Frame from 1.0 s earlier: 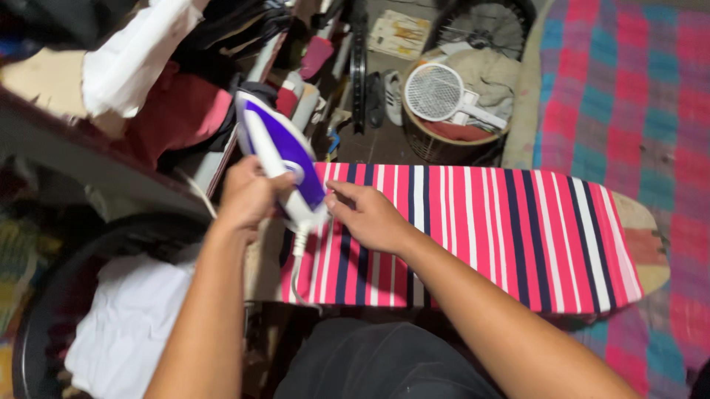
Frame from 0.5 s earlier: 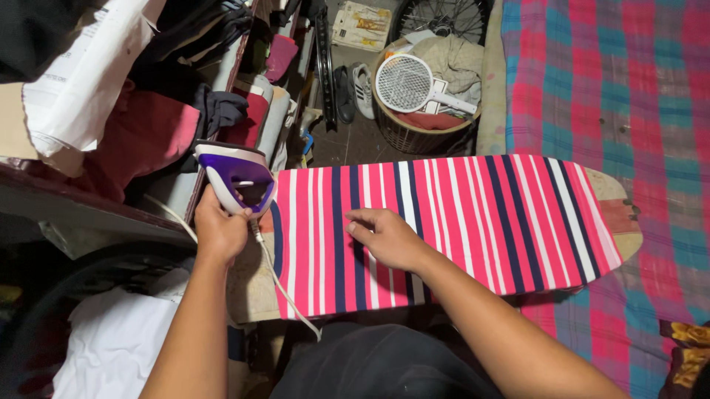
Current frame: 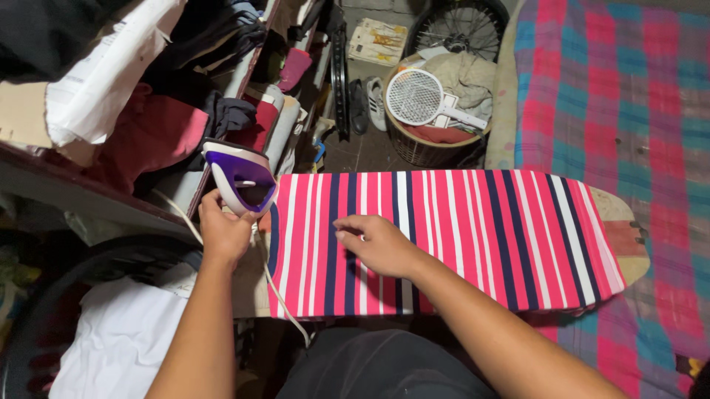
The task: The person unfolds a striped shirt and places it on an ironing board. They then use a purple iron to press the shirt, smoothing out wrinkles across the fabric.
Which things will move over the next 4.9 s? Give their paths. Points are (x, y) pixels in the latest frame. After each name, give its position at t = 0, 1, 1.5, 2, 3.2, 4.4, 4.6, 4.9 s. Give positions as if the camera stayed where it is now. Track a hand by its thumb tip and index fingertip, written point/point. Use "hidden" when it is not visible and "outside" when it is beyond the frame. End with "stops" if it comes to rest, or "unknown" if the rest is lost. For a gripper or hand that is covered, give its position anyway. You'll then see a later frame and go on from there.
left hand: (257, 211)/(225, 193) (384, 239)/(375, 233) (372, 252)/(373, 245) (364, 243)/(362, 227) (355, 250)/(356, 242) (418, 289)/(387, 319) (429, 312)/(404, 346) (436, 352)/(425, 363)
right hand: (339, 235)/(335, 222) (286, 328)/(269, 318) (321, 274)/(307, 254) (335, 278)/(332, 272) (375, 229)/(374, 213) (438, 319)/(435, 322) (461, 344)/(458, 347) (502, 362)/(498, 361)

